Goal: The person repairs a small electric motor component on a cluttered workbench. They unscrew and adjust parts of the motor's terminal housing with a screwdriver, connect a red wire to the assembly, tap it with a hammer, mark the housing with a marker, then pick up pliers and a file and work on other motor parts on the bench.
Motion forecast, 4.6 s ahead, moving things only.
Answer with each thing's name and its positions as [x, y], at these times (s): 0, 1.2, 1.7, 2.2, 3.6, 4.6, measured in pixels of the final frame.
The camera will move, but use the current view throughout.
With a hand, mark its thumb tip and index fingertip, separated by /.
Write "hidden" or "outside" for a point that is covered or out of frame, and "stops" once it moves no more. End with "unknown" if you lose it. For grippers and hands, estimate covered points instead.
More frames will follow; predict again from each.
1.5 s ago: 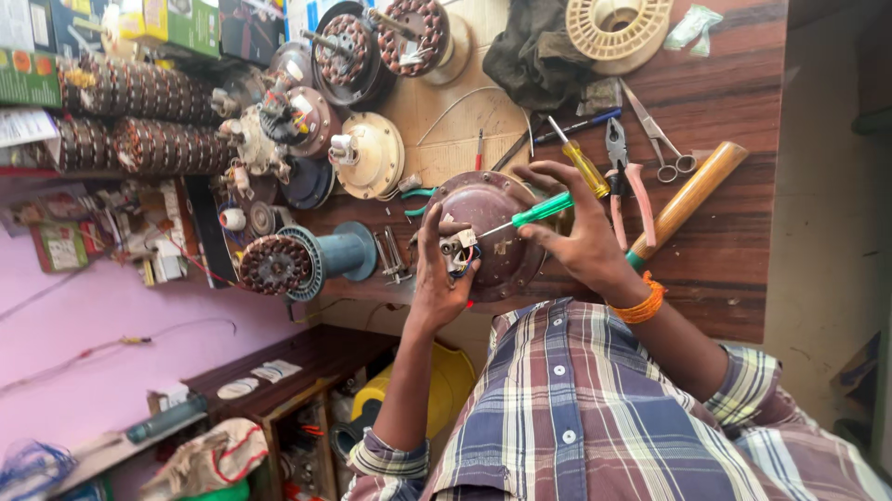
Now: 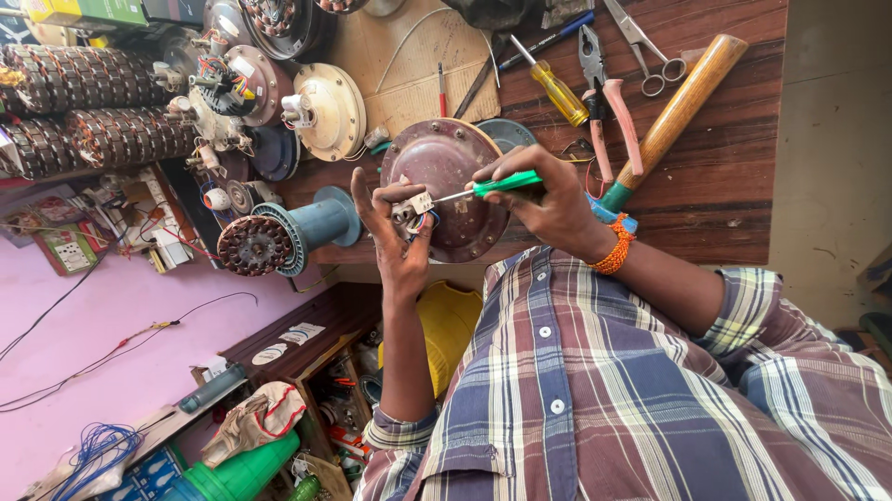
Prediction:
maroon fan motor: [443, 189] [449, 187] [448, 185] [460, 185] [405, 231] [405, 231]
green-handled screwdriver: [492, 186] [499, 187] [496, 184] [552, 120] hidden hidden
long red wire: hidden hidden hidden hidden [236, 319] [309, 281]
left hand: [432, 213]/[354, 169] [438, 213]/[368, 163] [436, 215]/[379, 159] [427, 219]/[409, 150] [241, 341]/[253, 318] [332, 296]/[334, 296]
right hand: [488, 196]/[500, 171] [494, 198]/[500, 168] [489, 196]/[503, 161] [554, 106]/[564, 87] [458, 234]/[455, 229] [413, 308]/[418, 298]

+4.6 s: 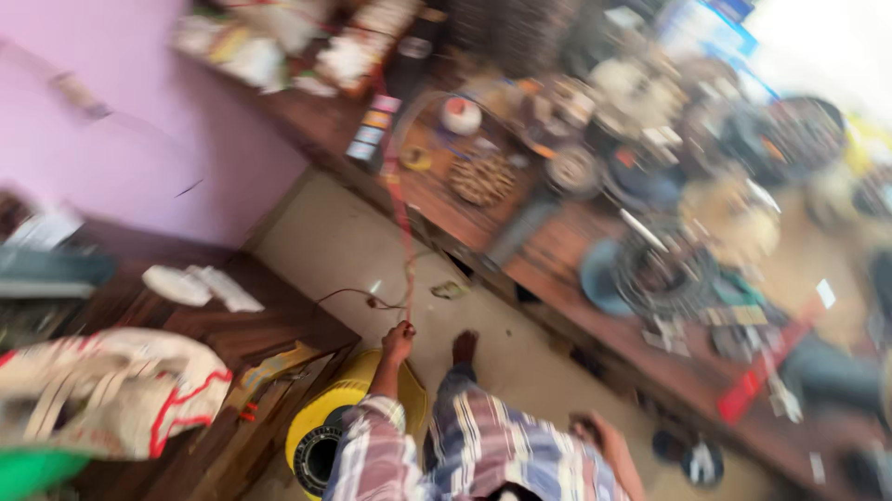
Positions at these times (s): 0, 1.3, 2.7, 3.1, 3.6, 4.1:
long red wire: [407, 271] [695, 463] [604, 474] [590, 475] [461, 257] [368, 100]
left hand: [423, 313]/[418, 313] [585, 446]/[592, 429] [640, 447]/[656, 449] [638, 417]/[656, 423] [483, 82]/[461, 75] [429, 15]/[410, 18]
right hand: [573, 417]/[572, 408] outside [630, 477]/[625, 464] [635, 446]/[627, 437] unknown

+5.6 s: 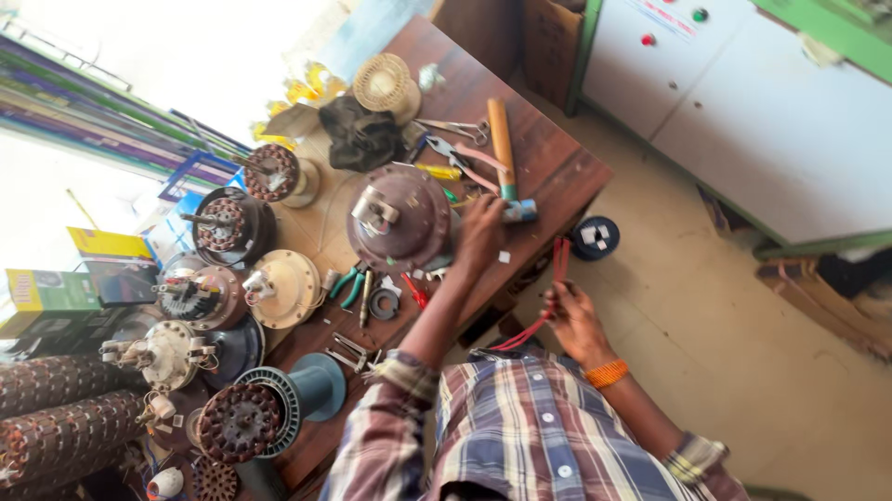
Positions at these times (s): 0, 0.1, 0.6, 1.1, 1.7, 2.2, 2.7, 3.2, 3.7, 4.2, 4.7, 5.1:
maroon fan motor: [400, 217] [400, 217] [400, 217] [409, 188] [418, 194] [403, 191] stops
long red wire: [525, 335] [533, 329] [496, 291] [496, 275] [472, 276] [471, 277] [475, 270] [489, 258] [488, 261] [484, 250] [486, 251] [496, 253]
left hand: [499, 210]/[508, 194] [524, 224]/[527, 204] [421, 248]/[415, 236] [411, 223]/[390, 196] [414, 209]/[397, 194] [408, 210]/[378, 186] [453, 223]/[459, 216] [454, 235]/[463, 230] [445, 230]/[457, 223] [442, 233]/[453, 226] [445, 232]/[455, 225] [443, 238]/[454, 233]
right hand: [556, 280]/[554, 279] [569, 277]/[564, 276] [507, 229]/[509, 230] [496, 215]/[497, 212] [487, 197]/[487, 196] [486, 210]/[486, 209] [475, 232]/[480, 227] [483, 192]/[483, 187] [483, 198]/[489, 196] [462, 195]/[457, 183] [464, 194]/[455, 182] [479, 195]/[471, 185]

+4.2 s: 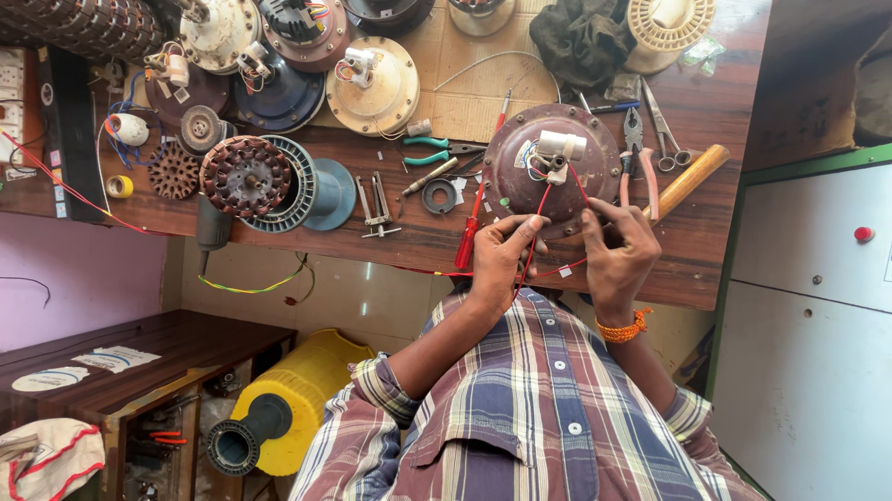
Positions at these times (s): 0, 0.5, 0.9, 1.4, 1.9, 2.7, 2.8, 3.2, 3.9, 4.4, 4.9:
long red wire: [548, 271] [549, 275] [553, 283] [552, 278] [549, 275] [525, 298] [522, 301] [536, 292] [562, 294] [569, 290] [571, 287]
pink-handled pliers: [637, 156] [637, 156] [637, 156] [637, 156] [637, 156] [637, 156] [637, 156] [637, 156] [634, 148] [664, 109] [472, 195]
left hand: [535, 221]/[547, 222] [537, 223]/[549, 224] [530, 225]/[541, 226] [533, 225]/[543, 227] [562, 253]/[571, 247] [551, 179]/[550, 152] [547, 180]/[546, 155] [583, 212]/[600, 200] [627, 191]/[668, 161] [711, 116]/[708, 106] [500, 129]/[504, 133]
right hand: [586, 215]/[596, 201] [589, 218]/[596, 202] [596, 227]/[601, 214] [592, 223]/[597, 209] [590, 251]/[580, 251] [609, 264]/[599, 264] [605, 263]/[595, 266] [625, 265]/[614, 269] [639, 278]/[629, 276] [643, 265]/[635, 264] [667, 264]/[656, 264]

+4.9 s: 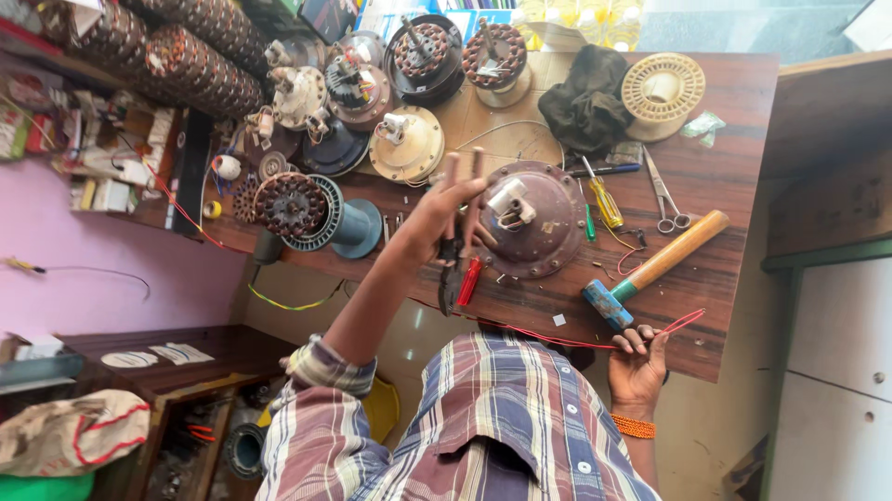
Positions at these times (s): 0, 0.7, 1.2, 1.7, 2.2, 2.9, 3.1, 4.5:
long red wire: [571, 344] [571, 341] [572, 341] [562, 341] [560, 346] [559, 343] [559, 343] [542, 337]
pink-handled pliers: [456, 237] [488, 211] [433, 193] [493, 145] [506, 161] [501, 163] [505, 167] [479, 172]
left hand: [477, 182]/[489, 187] [512, 155]/[533, 175] [372, 157]/[426, 139] [421, 146]/[498, 132] [441, 149]/[517, 161] [474, 160]/[506, 56] [469, 174]/[533, 86] [467, 178]/[481, 91]
right hand: [673, 332]/[661, 331] [672, 334]/[659, 333] [670, 327]/[662, 326] [663, 337]/[653, 337] [662, 351]/[653, 352] [661, 347]/[653, 348] [658, 344]/[651, 344] [599, 300]/[608, 302]

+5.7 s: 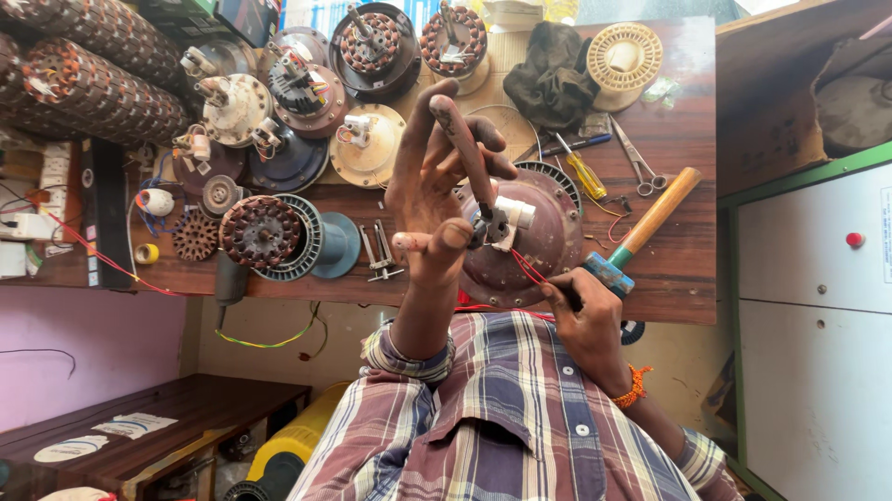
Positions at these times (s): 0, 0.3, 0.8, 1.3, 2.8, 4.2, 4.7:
maroon fan motor: [513, 234] [502, 241] [464, 253] [454, 255] [467, 265] [459, 262] [453, 265]
long red wire: [530, 312] [522, 314] [523, 311] [508, 316] [502, 325] [495, 321] [501, 316]
pink-handled pliers: [471, 195] [459, 198] [422, 216] [412, 218] [424, 229] [434, 209] [439, 194]
left hand: [465, 231]/[440, 88] [445, 230]/[424, 95] [421, 237]/[373, 120] [416, 233]/[360, 127] [438, 247]/[384, 135] [470, 218]/[411, 122] [483, 200]/[422, 101]
right hand: [544, 286]/[552, 286] [538, 291]/[544, 284] [532, 270]/[526, 256] [514, 278]/[508, 262] [519, 291]/[510, 269] [522, 273]/[517, 255] [525, 262]/[523, 245]

